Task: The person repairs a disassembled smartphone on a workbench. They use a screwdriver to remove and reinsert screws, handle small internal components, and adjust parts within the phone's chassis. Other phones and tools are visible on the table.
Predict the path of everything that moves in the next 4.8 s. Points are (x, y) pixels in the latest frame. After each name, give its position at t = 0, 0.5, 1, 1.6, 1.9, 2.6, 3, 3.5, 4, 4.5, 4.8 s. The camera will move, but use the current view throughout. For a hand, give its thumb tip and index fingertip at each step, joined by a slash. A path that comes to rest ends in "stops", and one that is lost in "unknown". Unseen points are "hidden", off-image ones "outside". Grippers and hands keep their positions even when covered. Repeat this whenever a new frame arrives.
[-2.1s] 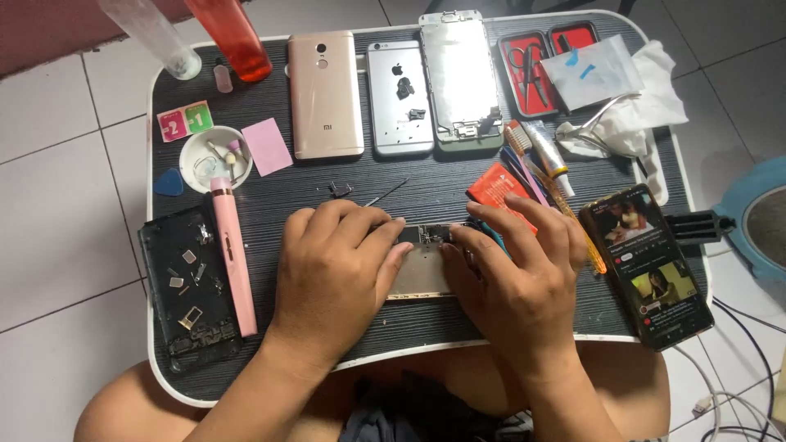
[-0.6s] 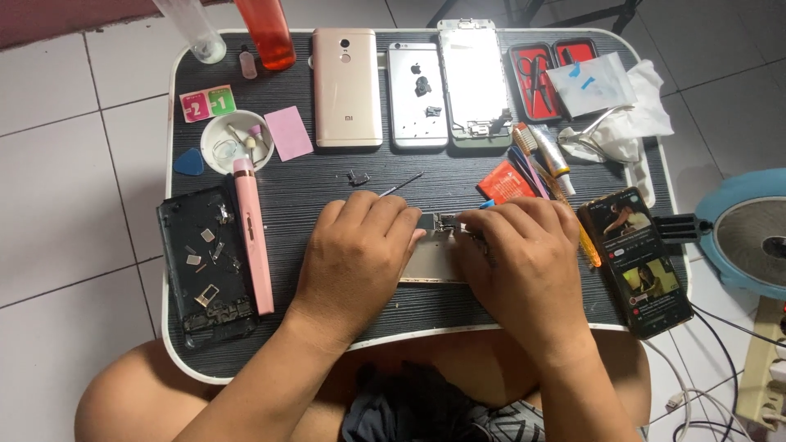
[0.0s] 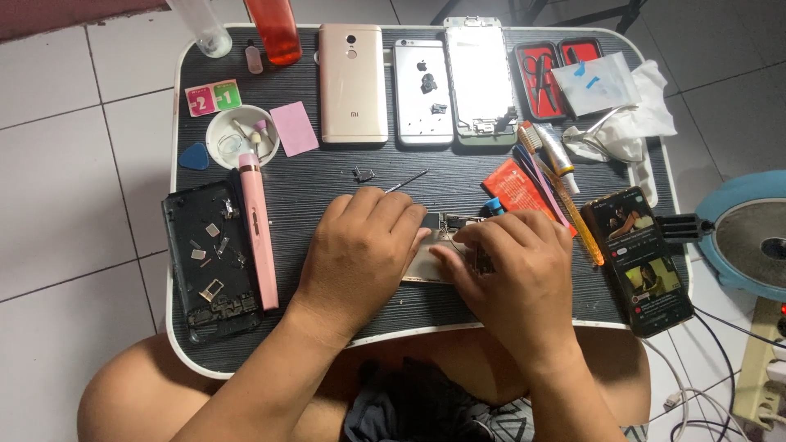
opened smartphone chassis: (430, 248) (432, 248) (430, 249) (430, 249) (429, 249) (431, 250) (431, 251) (428, 249) (428, 250) (427, 248) (411, 249)
left hand: (427, 230)/(412, 225) (423, 230)/(414, 220) (419, 233)/(412, 226) (420, 233)/(411, 226) (419, 234)/(413, 224) (421, 231)/(416, 218) (423, 233)/(414, 223) (419, 232)/(411, 224) (417, 231)/(422, 225) (417, 235)/(413, 208) (340, 259)/(344, 249)
right hand: (436, 246)/(463, 247) (463, 238)/(460, 220) (465, 235)/(461, 239) (457, 237)/(454, 237) (431, 274)/(470, 249) (463, 242)/(469, 245) (451, 255)/(453, 243) (461, 231)/(457, 237) (459, 231)/(462, 234) (463, 247)/(462, 232) (430, 267)/(420, 232)

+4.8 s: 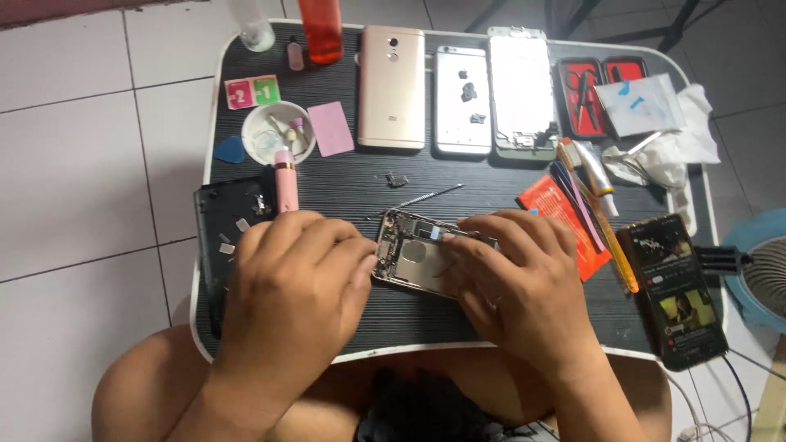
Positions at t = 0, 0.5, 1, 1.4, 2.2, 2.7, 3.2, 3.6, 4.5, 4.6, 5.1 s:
opened smartphone chassis: (438, 257) (443, 249) (461, 252) (465, 255) (452, 251) (450, 244) (459, 247) (458, 246) (471, 250) stops
left hand: (366, 262)/(371, 252) (417, 291)/(401, 232) (435, 279)/(414, 231) (446, 277)/(426, 216) (407, 294)/(383, 240) (417, 284)/(404, 230) (432, 280)/(416, 216) (441, 273)/(423, 218) (467, 276)/(464, 224) (467, 275)/(462, 224) (462, 274)/(472, 224)
right hand: (455, 277)/(447, 241) (455, 271)/(455, 236) (468, 265)/(468, 240) (469, 269)/(470, 237) (474, 275)/(470, 236) (459, 282)/(453, 239) (460, 276)/(461, 239) (463, 273)/(466, 240) (478, 265)/(482, 238) (482, 265)/(483, 238) (484, 261)/(485, 239)

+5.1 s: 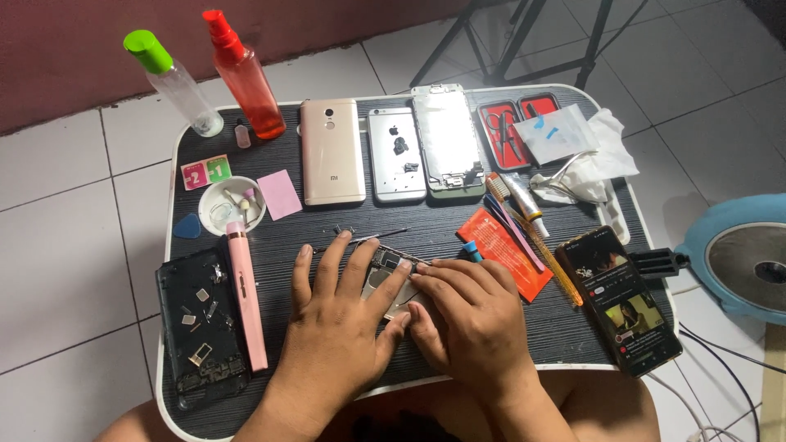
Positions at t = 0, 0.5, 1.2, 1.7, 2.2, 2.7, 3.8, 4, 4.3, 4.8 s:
opened smartphone chassis: (408, 290) (414, 291) (417, 295) (416, 294) (417, 293) (417, 293) (418, 299) stops
left hand: (406, 315)/(408, 267) (404, 315)/(410, 267) (409, 314)/(410, 267) (410, 314)/(410, 268) (411, 315)/(413, 269) (409, 313)/(414, 269) (426, 335)/(419, 279) stops
right hand: (413, 303)/(415, 281) (416, 300)/(416, 273) (421, 301)/(424, 281) (423, 300)/(426, 277) (434, 300)/(434, 270) (426, 296)/(428, 270) (504, 297)/(517, 280) (489, 300)/(490, 281) (463, 315)/(454, 293) (602, 301)/(654, 263)

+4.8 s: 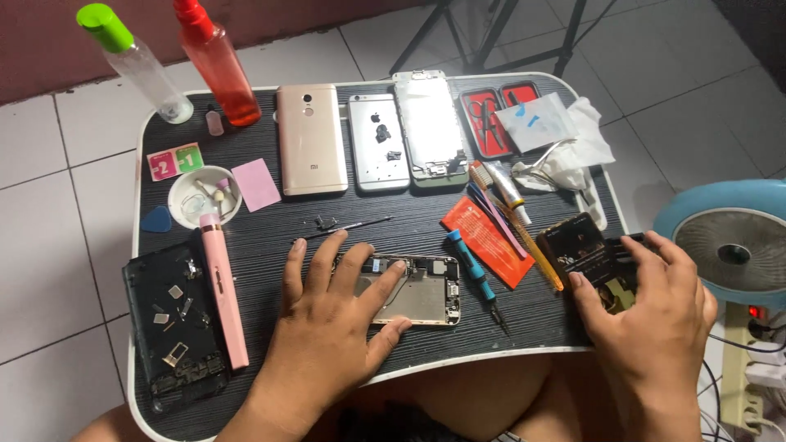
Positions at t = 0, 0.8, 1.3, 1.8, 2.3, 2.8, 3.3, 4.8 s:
left hand: (406, 320)/(400, 270) (410, 321)/(401, 269) (410, 324)/(403, 270) (411, 324)/(404, 270) (387, 318)/(411, 307) (346, 338)/(380, 337) (387, 351)/(403, 318) (426, 326)/(407, 266)
right hand: (579, 280)/(627, 242) (559, 290)/(591, 262) (576, 300)/(595, 276) (589, 293)/(620, 253) (596, 378)/(632, 360) (472, 323)/(459, 297) (405, 323)/(407, 308) (429, 297)/(435, 265)

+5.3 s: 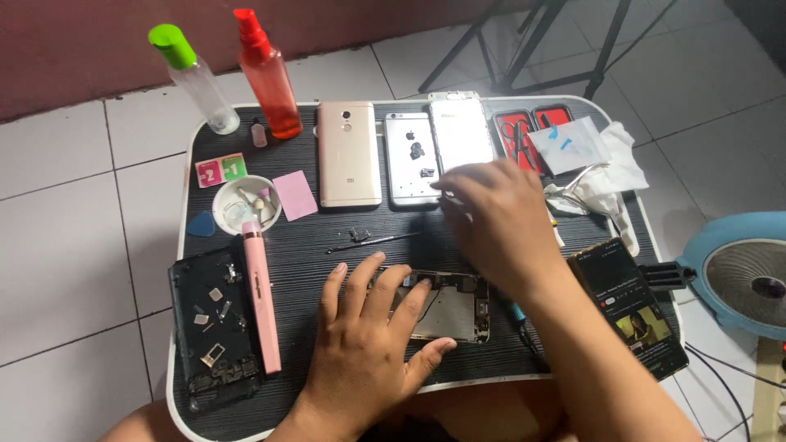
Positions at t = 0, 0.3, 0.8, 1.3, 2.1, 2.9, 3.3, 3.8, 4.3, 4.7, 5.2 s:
small black metal phone bracket: (359, 235) (359, 235) (359, 235) (391, 267) (448, 324) (443, 288) stops
left hand: (453, 339)/(426, 286) (442, 352)/(399, 354) (468, 415)/(411, 409) (401, 374)/(401, 352) (451, 329)/(458, 317) (440, 277)/(441, 277) (437, 272)/(439, 278) (448, 274)/(450, 274) (434, 293)/(438, 289) (443, 305)/(445, 284) (450, 309)/(447, 292)
right hand: (446, 202)/(439, 187) (481, 141)/(464, 137) (394, 224)/(384, 223) (388, 237)/(380, 236) (459, 340)/(462, 332) (459, 304)/(459, 298) (460, 300)/(458, 296) (471, 288)/(464, 289) (469, 286)/(468, 292) (468, 285)/(465, 287) (484, 292)/(475, 293)

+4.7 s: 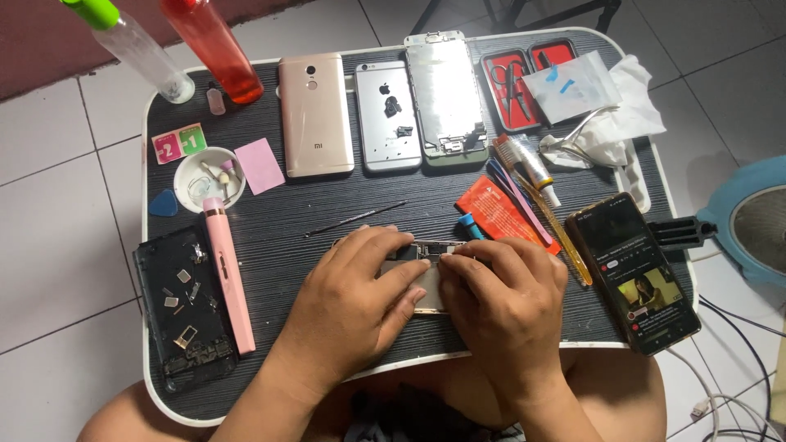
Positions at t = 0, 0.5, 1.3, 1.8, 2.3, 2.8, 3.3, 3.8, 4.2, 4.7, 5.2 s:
right hand: (449, 262)/(446, 265) (468, 269)/(457, 271) (460, 273)/(441, 274) (446, 263)/(448, 269) (444, 263)/(442, 266) (441, 270)/(442, 274) (436, 274)/(440, 278) (436, 272)/(436, 272) (433, 269)/(436, 273) stops

